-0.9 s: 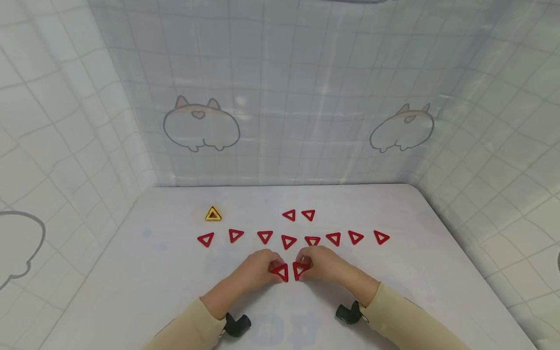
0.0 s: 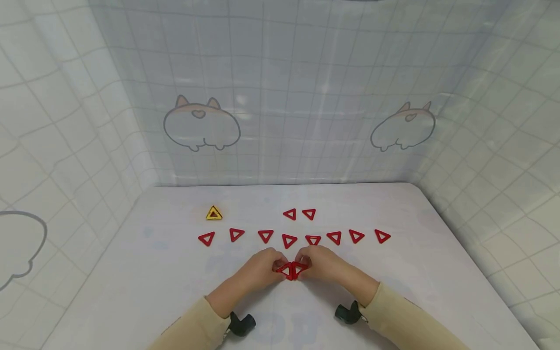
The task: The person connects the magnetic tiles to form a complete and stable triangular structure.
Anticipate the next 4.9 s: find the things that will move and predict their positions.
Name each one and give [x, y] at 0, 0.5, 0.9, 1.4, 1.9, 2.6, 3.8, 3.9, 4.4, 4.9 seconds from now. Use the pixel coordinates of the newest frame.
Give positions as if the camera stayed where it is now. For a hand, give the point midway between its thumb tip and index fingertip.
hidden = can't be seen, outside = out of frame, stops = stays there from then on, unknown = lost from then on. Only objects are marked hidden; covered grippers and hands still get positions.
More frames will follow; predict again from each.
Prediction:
red triangular magnetic tile: [207, 238] [207, 238] [207, 238] [207, 238] [207, 237] [208, 240] [252, 262] [255, 263] [259, 272] [262, 274]
left hand: [279, 276] [276, 274] [248, 253] [209, 240] [203, 240] [204, 244] [249, 270] [251, 271] [252, 276] [255, 279]

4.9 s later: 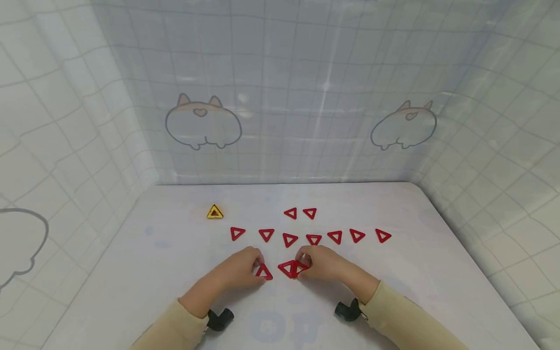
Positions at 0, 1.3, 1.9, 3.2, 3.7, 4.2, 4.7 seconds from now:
red triangular magnetic tile: [263, 272] [278, 270] [282, 268] [283, 270] [282, 267] [284, 266] hidden
left hand: [256, 277] [270, 279] [272, 273] [275, 270] [280, 271] stops
right hand: [290, 273] [289, 273] [288, 270] [283, 270] [296, 257] [330, 239] [365, 236]

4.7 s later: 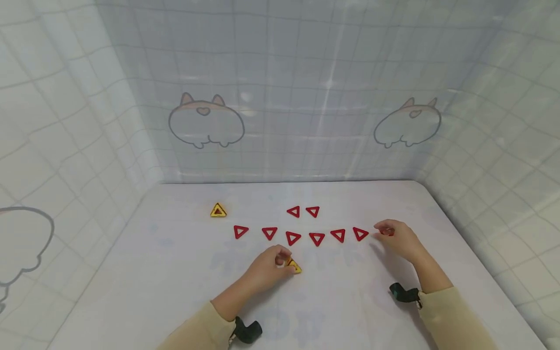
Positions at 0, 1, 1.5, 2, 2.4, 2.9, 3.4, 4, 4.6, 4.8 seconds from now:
red triangular magnetic tile: [386, 232] [386, 233] [385, 236] [385, 237] [378, 239] [359, 240] [336, 246] [317, 253] [307, 257] [305, 258]
right hand: [368, 234] [378, 238] [377, 242] [376, 243] [370, 244] [349, 245] [327, 251] [305, 258] [296, 262] [295, 263]

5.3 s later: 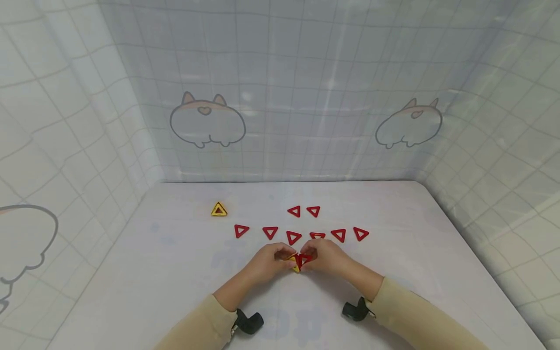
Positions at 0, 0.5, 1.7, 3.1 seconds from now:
red triangular magnetic tile: [296, 262] [296, 262] [295, 262] [266, 210]
red triangular magnetic tile: [304, 260] [301, 261] [298, 263] [267, 211]
left hand: [289, 262] [288, 262] [291, 262] [259, 207]
right hand: [293, 264] [294, 263] [299, 252] [309, 211]

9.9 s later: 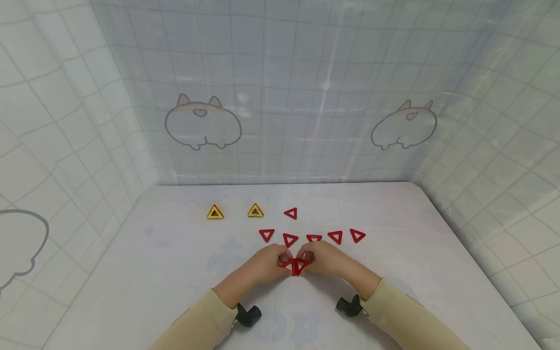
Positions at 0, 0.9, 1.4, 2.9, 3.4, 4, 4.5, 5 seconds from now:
red triangular magnetic tile: [267, 234] [267, 234] [266, 235] [265, 263] [275, 269] [279, 267] [280, 264] [282, 262]
left hand: [283, 270] [261, 236] [263, 239] [259, 268] [268, 275] [272, 274] [271, 272] [273, 267]

